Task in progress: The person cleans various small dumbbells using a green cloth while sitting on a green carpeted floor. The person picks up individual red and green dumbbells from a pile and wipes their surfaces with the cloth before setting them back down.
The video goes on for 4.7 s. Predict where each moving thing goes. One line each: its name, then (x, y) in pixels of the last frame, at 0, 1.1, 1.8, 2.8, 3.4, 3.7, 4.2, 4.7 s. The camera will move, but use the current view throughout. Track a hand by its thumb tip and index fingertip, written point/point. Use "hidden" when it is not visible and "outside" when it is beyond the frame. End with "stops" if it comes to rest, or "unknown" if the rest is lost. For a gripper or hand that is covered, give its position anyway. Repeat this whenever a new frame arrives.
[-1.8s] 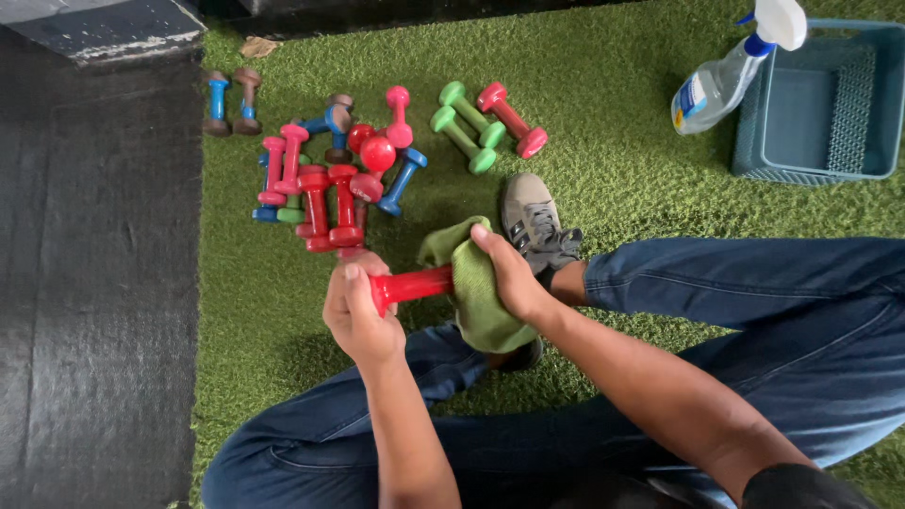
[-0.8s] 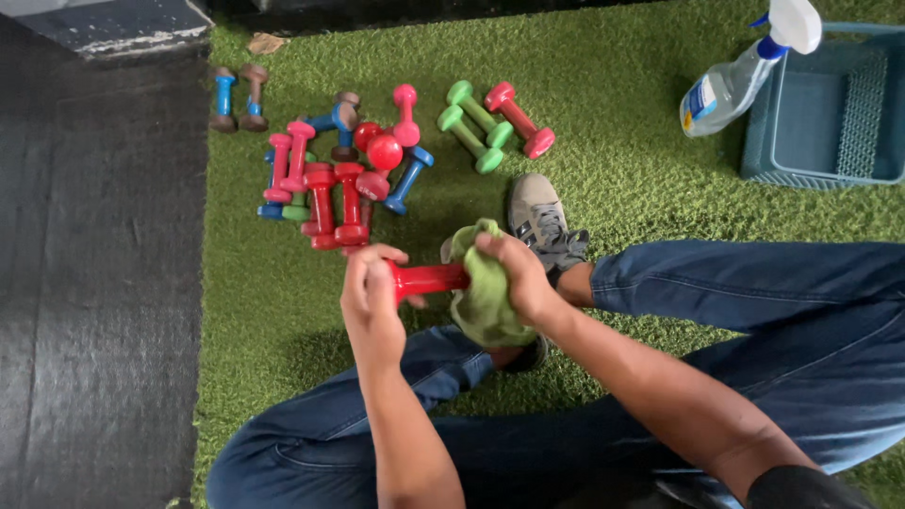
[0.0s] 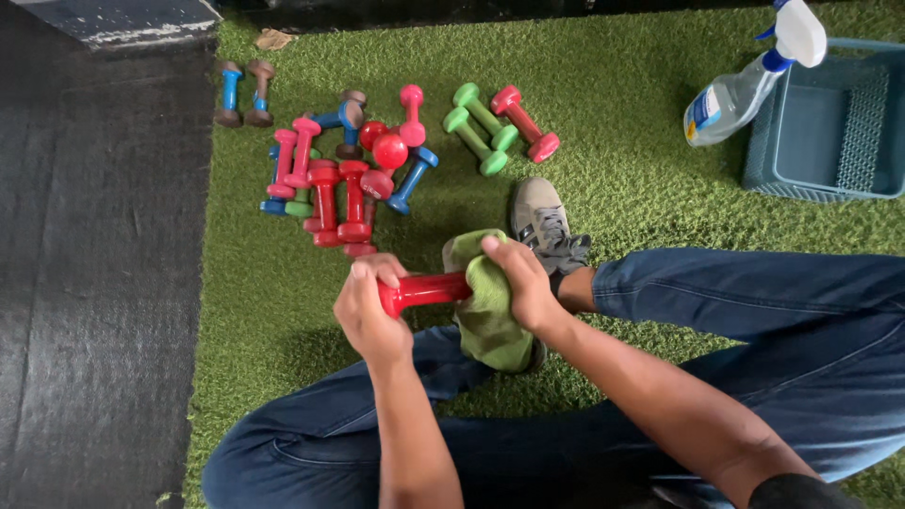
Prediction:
red dumbbell: (431, 288) (424, 294) (416, 287) (405, 281) (407, 269) (428, 283) (408, 278) (415, 285)
green cloth: (491, 304) (479, 291) (470, 288) (472, 290) (462, 278) (477, 299) (453, 252) (473, 302)
left hand: (357, 273)/(398, 299) (351, 271)/(386, 297) (346, 296)/(394, 307) (313, 291)/(356, 306) (322, 281)/(357, 296) (371, 292)/(411, 300) (361, 266)/(375, 283) (342, 299)/(391, 303)
right hand: (484, 246)/(477, 261) (482, 274)/(472, 288) (457, 264)/(452, 255) (470, 251)/(454, 240) (464, 267)/(447, 228) (458, 251)/(461, 239) (442, 327)/(428, 258) (437, 284)/(442, 256)

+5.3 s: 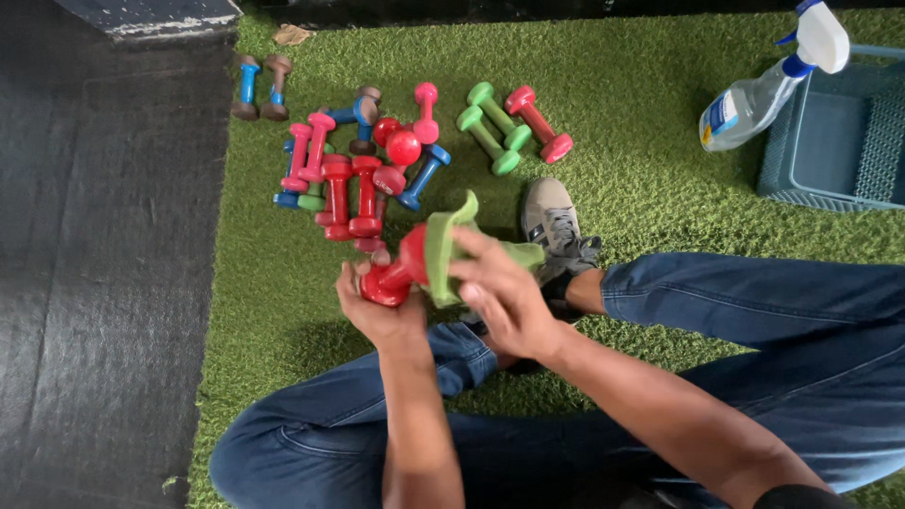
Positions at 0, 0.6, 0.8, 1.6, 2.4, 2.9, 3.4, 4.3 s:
red dumbbell: (402, 269) (429, 276) (441, 268) (446, 256) (460, 275) (438, 267) (448, 268) (444, 275)
green cloth: (455, 249) (477, 294) (485, 282) (480, 283) (495, 285) (490, 275) (495, 282) (492, 297)
left hand: (346, 274)/(368, 286) (383, 259)/(399, 270) (398, 252)/(412, 267) (404, 260)/(426, 256) (432, 253)/(453, 260) (391, 251)/(408, 258) (400, 245)/(420, 254) (418, 250)/(438, 258)
right hand: (466, 299)/(434, 277) (464, 294)/(459, 243) (489, 244)/(473, 233) (471, 275)/(473, 214) (490, 248)/(479, 245) (484, 248)/(466, 239) (489, 247)/(479, 236) (467, 287)/(456, 259)

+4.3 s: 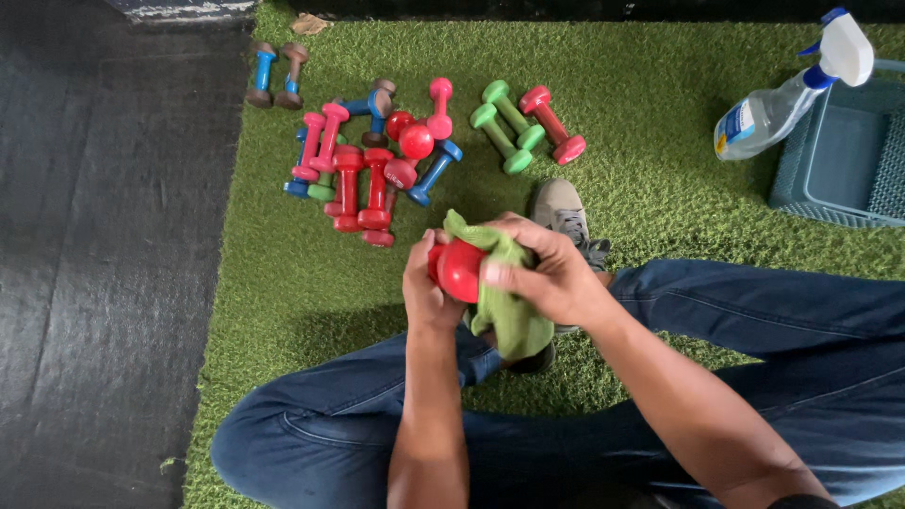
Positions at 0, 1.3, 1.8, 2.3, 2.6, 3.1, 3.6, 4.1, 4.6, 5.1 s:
red dumbbell: (454, 269) (432, 243) (446, 259) (458, 255) (462, 261) (469, 272) (451, 242) (449, 242) (455, 243) (488, 260)
green cloth: (505, 290) (483, 263) (502, 277) (494, 244) (505, 266) (501, 257) (485, 268) (468, 291) (477, 304) (491, 314)
left hand: (429, 242)/(448, 251) (390, 249)/(407, 256) (391, 258)/(411, 259) (414, 245)/(431, 249) (426, 262)/(436, 263) (450, 244)/(468, 250) (429, 244)/(439, 252) (446, 242)/(461, 259) (464, 242)/(480, 242) (453, 228)/(497, 236)
right hand: (480, 279)/(470, 251) (475, 269)/(473, 210) (499, 229)/(485, 205) (488, 270)/(475, 225) (512, 225)/(499, 228) (482, 310)/(479, 263) (486, 241)/(480, 233) (452, 299)/(453, 233) (460, 286)/(460, 219) (490, 303)/(474, 277)

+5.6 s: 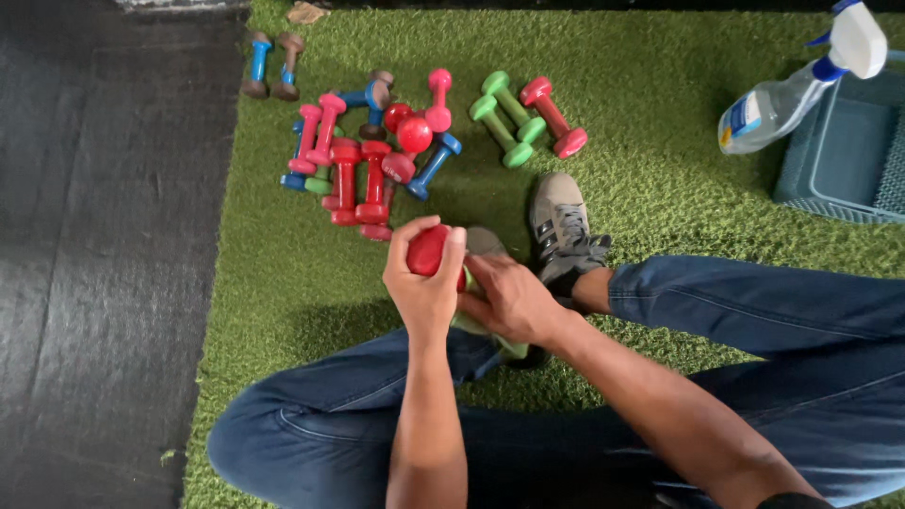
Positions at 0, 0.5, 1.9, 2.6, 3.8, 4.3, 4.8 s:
red dumbbell: (443, 264) (420, 288) (414, 288) (439, 280) (450, 292) (440, 284) (434, 271)
green cloth: (484, 314) (468, 331) (467, 316) (486, 319) (512, 312) (499, 316) (479, 267)
left hand: (459, 238)/(435, 226) (378, 240)/(388, 242) (354, 240)/(373, 237) (381, 243)/(411, 255) (413, 269)/(430, 293) (379, 254)/(407, 281) (378, 250)/(404, 267)
right hand: (452, 306)/(468, 290) (448, 313)/(467, 305) (447, 334)/(452, 300) (495, 268)/(486, 269) (493, 271)/(475, 287) (498, 248)/(488, 253) (451, 312)/(483, 301)

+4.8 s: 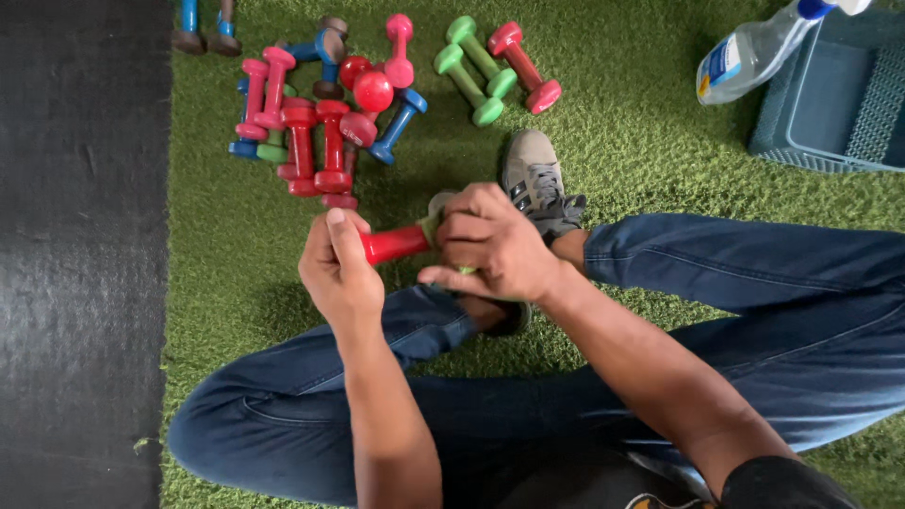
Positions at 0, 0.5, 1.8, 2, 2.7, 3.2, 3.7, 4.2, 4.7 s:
red dumbbell: (399, 243) (407, 224) (410, 217) (413, 227) (415, 229) (403, 214) (419, 226) (421, 226) (413, 209)
green cloth: (447, 238) (525, 202) (471, 210) (452, 254) (464, 236) (454, 199) (488, 253) (480, 253) (472, 229)
left hand: (333, 223)/(365, 241) (330, 224)/(368, 237) (340, 211)/(366, 221) (338, 211)/(365, 225) (359, 208)/(381, 222) (351, 212)/(368, 219) (331, 233)/(373, 244) (336, 230)/(376, 243) (361, 211)/(381, 217)
right hand: (418, 288)/(453, 273) (579, 105)/(533, 149) (482, 201)/(450, 159) (488, 184)/(447, 171) (458, 222)/(432, 184) (450, 228)/(420, 172) (492, 165)/(458, 152) (487, 167)/(444, 163) (459, 208)/(425, 163)

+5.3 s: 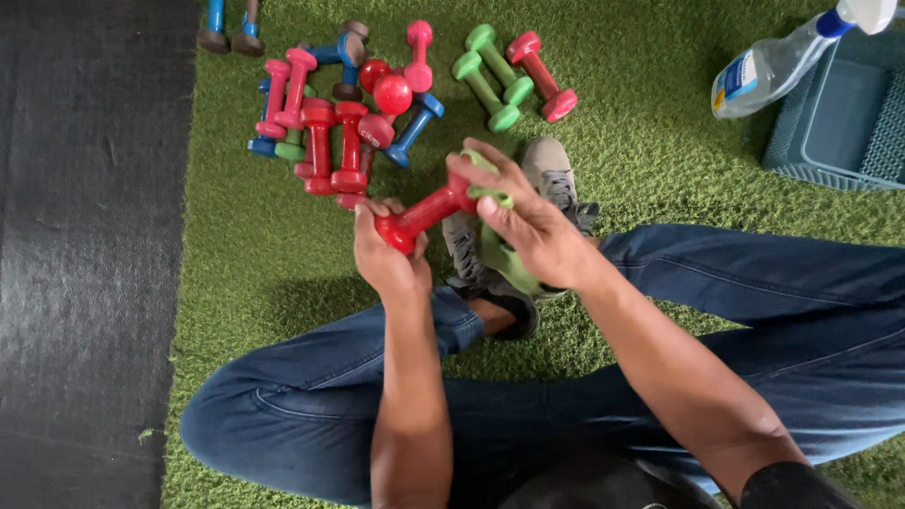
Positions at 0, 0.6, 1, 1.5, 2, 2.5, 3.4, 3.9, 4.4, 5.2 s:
red dumbbell: (428, 211) (430, 218) (442, 220) (441, 221) (460, 209) (442, 204) (445, 207) (422, 200) (470, 200) (494, 184)
green cloth: (498, 229) (480, 202) (508, 253) (509, 246) (501, 238) (473, 252) (509, 205) (452, 188) (454, 170) (455, 162)
left hand: (360, 216)/(383, 222) (385, 216)/(403, 225) (394, 209)/(411, 219) (392, 207)/(411, 217) (436, 209)/(448, 211) (393, 217)/(412, 222) (437, 217)/(458, 219) (410, 219)/(429, 221) (451, 211)/(467, 219) (432, 202)/(485, 214)
right hand: (486, 203)/(445, 165) (476, 237)/(440, 180) (504, 192)/(493, 169) (500, 190)/(495, 179) (514, 182)/(496, 163) (503, 183)/(463, 157) (509, 182)/(515, 169) (431, 290)/(437, 206) (472, 223)/(475, 216) (515, 198)/(499, 195)

